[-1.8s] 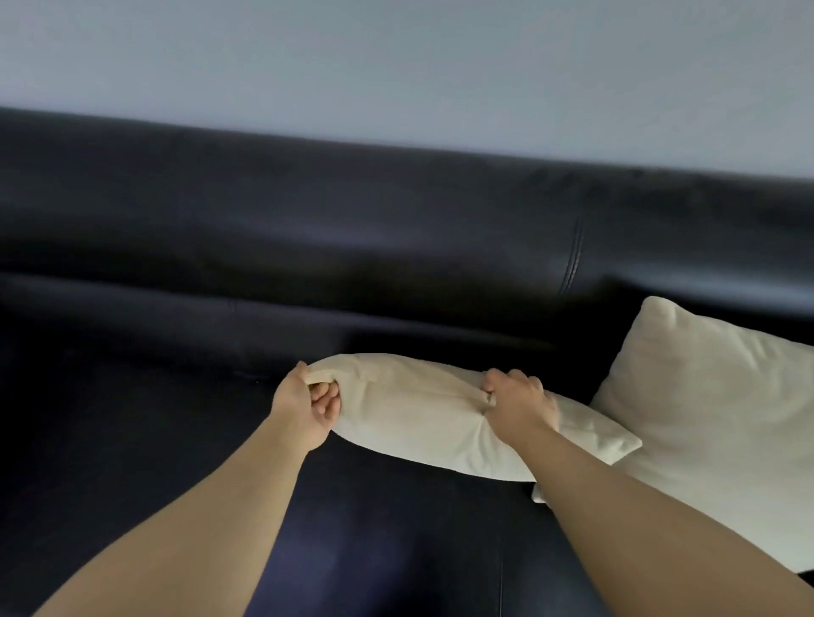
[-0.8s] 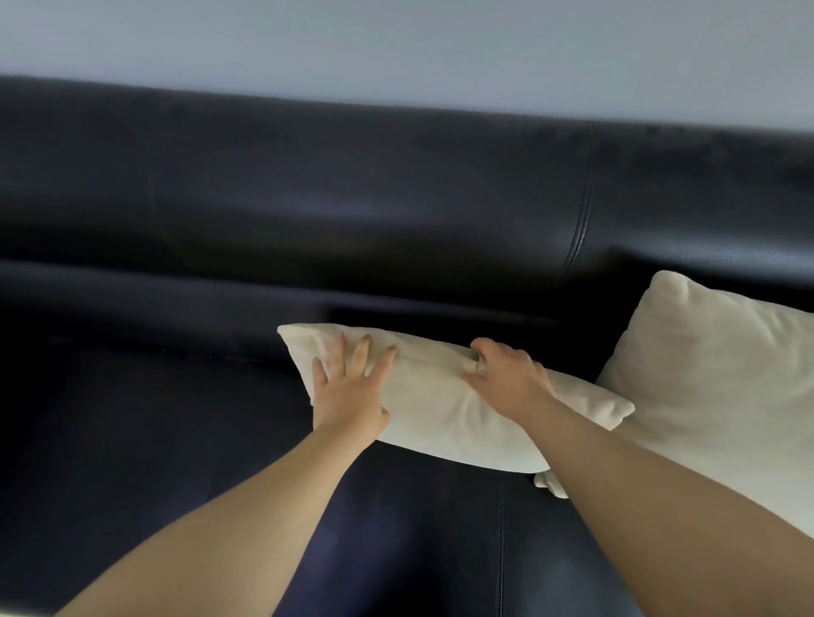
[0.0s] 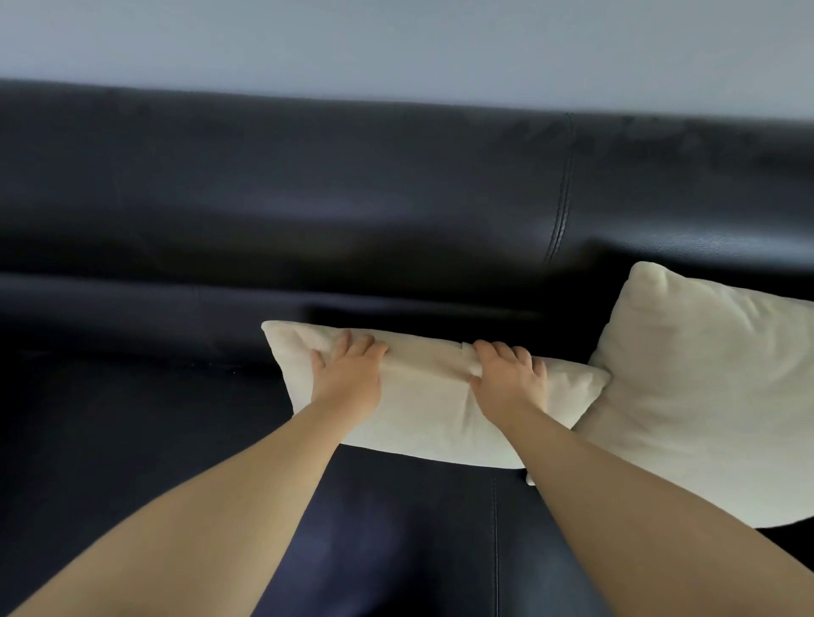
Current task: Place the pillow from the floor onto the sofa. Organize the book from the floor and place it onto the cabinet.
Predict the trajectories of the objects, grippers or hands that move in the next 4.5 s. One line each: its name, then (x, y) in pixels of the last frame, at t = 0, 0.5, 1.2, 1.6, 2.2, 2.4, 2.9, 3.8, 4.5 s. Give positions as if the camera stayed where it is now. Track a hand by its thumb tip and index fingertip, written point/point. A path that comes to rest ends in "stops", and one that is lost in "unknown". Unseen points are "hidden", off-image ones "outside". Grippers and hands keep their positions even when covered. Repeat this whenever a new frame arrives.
small rectangular cream pillow: (426, 398) (429, 389) (403, 342) (403, 342) (403, 342) (403, 342) hidden hidden hidden
left hand: (366, 363)/(385, 334) (425, 399)/(424, 363) outside outside outside outside outside outside outside
right hand: (477, 367)/(476, 336) (501, 412)/(509, 371) outside outside outside outside outside outside outside

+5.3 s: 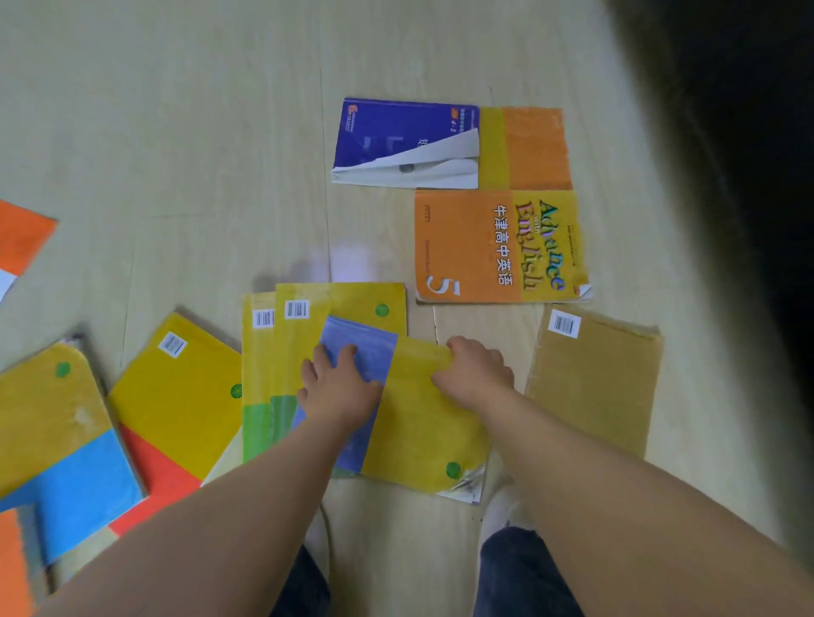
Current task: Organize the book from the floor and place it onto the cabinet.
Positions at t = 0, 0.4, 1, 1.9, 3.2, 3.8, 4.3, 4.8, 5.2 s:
yellow and lavender book: (396, 410) (389, 420) (380, 401) (364, 372) (393, 376) (426, 465) stops
yellow and green book: (305, 341) (305, 341) (305, 341) (276, 355) hidden hidden hidden hidden hidden
yellow and green book: (258, 375) (258, 375) (258, 375) (376, 469) (472, 416) stops
yellow and red book: (175, 413) (175, 413) (175, 413) (175, 413) (176, 408) (220, 385) (205, 388) (381, 361) (386, 358)
left hand: (372, 376)/(351, 342) (385, 378)/(361, 341) (333, 365)/(304, 329) (302, 393)/(259, 389) (231, 384)/(227, 362) (319, 427)/(272, 358) (255, 384)/(258, 362) (404, 336)/(396, 322) (424, 394)/(422, 365)
right hand: (441, 369)/(448, 340) (430, 388)/(448, 350) (420, 360)/(429, 363) (397, 372)/(408, 360) (388, 365)/(410, 317) (368, 382)/(378, 346) (374, 380)/(385, 343) (468, 335)/(464, 349) (505, 406)/(556, 371)

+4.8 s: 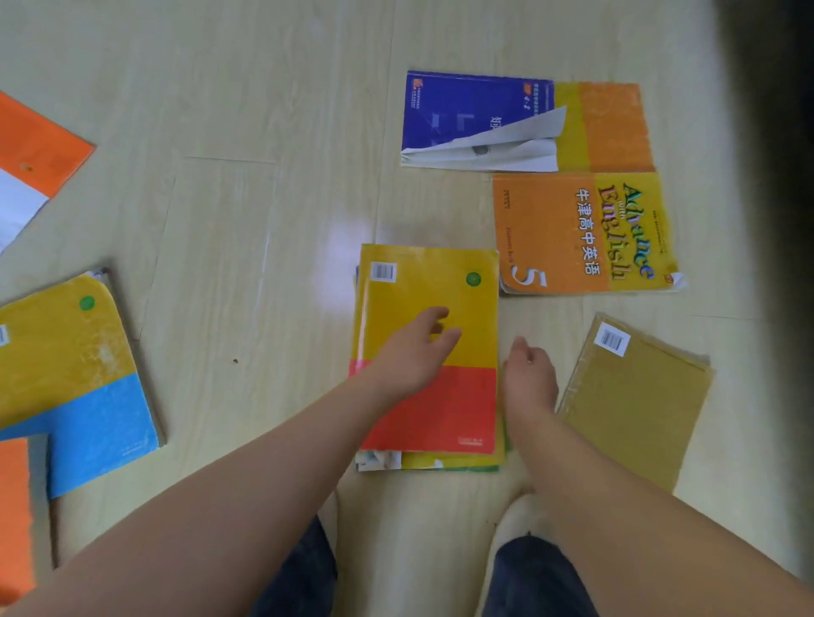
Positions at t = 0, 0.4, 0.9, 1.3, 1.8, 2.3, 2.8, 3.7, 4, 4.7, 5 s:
yellow and red book: (427, 350) (429, 347) (429, 347) (429, 347) (429, 347) (387, 320) (425, 271) outside hidden hidden hidden
brown paper-covered book: (632, 407) (639, 417) (639, 427) (638, 422) (654, 423) (469, 372) (440, 388) outside hidden hidden hidden
left hand: (459, 328)/(447, 311) (465, 391)/(465, 360) (461, 369)/(454, 355) (446, 366)/(442, 354) (442, 366)/(441, 350) (369, 312)/(329, 311) (393, 366)/(379, 357) outside unknown
right hand: (521, 337)/(511, 350) (542, 416)/(600, 389) (570, 429)/(589, 375) (561, 421)/(573, 367) (594, 417)/(601, 360) (412, 388)/(416, 333) (465, 395)/(488, 396) outside unknown

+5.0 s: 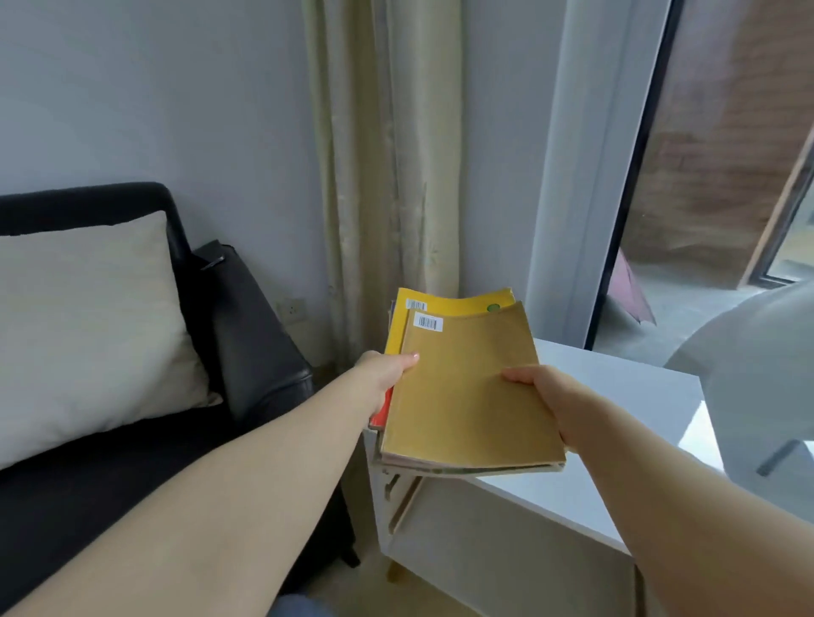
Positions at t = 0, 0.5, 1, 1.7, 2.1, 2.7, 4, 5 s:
yellow and red book: (449, 305) (503, 333) (489, 325) (437, 339) hidden hidden hidden hidden
brown paper-covered book: (471, 388) (493, 394) (481, 383) (471, 393) hidden hidden hidden hidden
left hand: (422, 356)/(414, 368) (459, 403)/(437, 378) (443, 391)/(422, 373) (164, 416)/(180, 406) outside unknown
right hand: (496, 375)/(500, 384) (516, 400)/(524, 410) (508, 395)/(540, 384) (240, 380)/(243, 366) outside outside outside outside

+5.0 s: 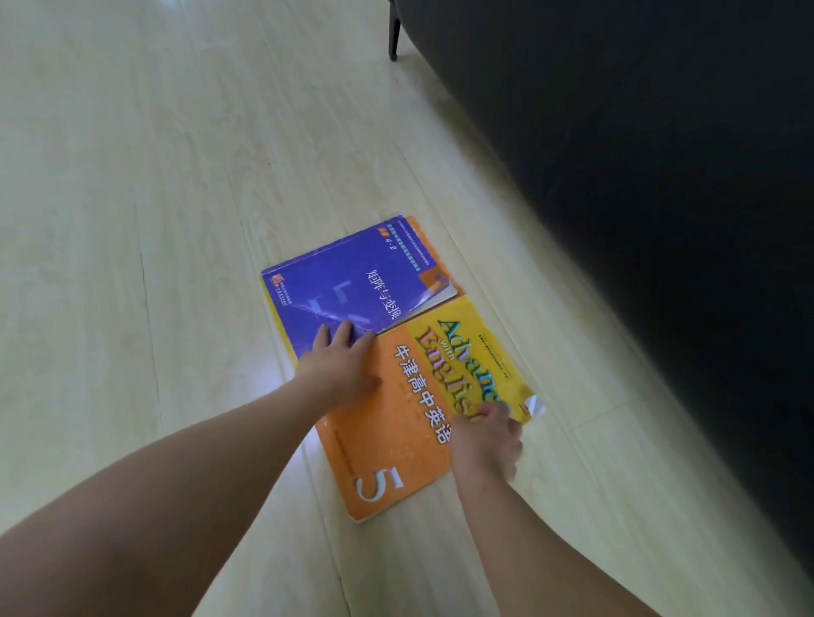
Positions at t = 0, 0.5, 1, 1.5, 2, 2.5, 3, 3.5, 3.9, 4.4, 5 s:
orange Advance with English textbook: (420, 405) (467, 460) (479, 466) (454, 450) (463, 445) (468, 413) (507, 472) (483, 467) (459, 555) outside hidden
orange and yellow book: (426, 248) (423, 278) (419, 289) (398, 288) (421, 302) hidden hidden hidden hidden hidden hidden
dark blue textbook: (356, 286) (365, 352) (364, 370) (338, 371) (336, 381) (336, 381) (359, 374) (414, 372) (467, 431) (473, 470) hidden
left hand: (374, 372)/(368, 325) (418, 434)/(404, 393) (440, 440)/(419, 378) (391, 423)/(388, 394) (442, 399)/(409, 391) (449, 350)/(451, 335) (370, 448)/(373, 393) (445, 418)/(435, 415) (439, 447)/(409, 421) (423, 461)/(407, 485) unknown
right hand: (466, 416)/(481, 403) (532, 444)/(558, 458) (556, 442)/(554, 428) (502, 443)/(511, 405) (537, 461)/(548, 451) (553, 379)/(503, 387) (571, 481)/(564, 475) (554, 459)/(543, 467) (510, 453)/(521, 462) (568, 517)/(578, 518) unknown

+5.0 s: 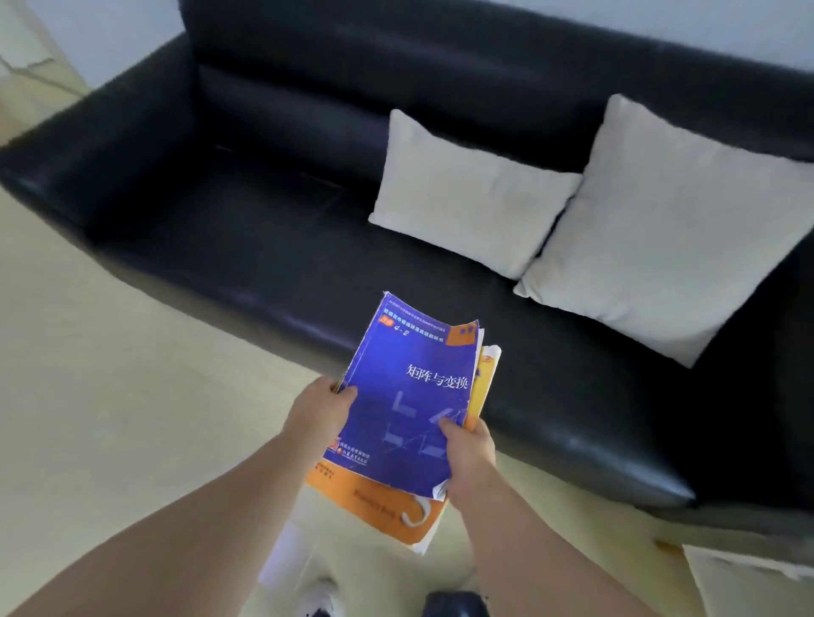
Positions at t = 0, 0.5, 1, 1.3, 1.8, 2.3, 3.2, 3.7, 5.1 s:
orange Advance with English textbook: (382, 506) (652, 491) outside outside outside outside hidden hidden hidden
dark blue textbook: (404, 394) (696, 403) outside outside outside outside hidden hidden hidden
left hand: (358, 383)/(342, 393) (797, 369)/(780, 384) outside outside outside outside outside outside outside
right hand: (434, 407)/(445, 415) outside outside outside outside outside outside outside outside

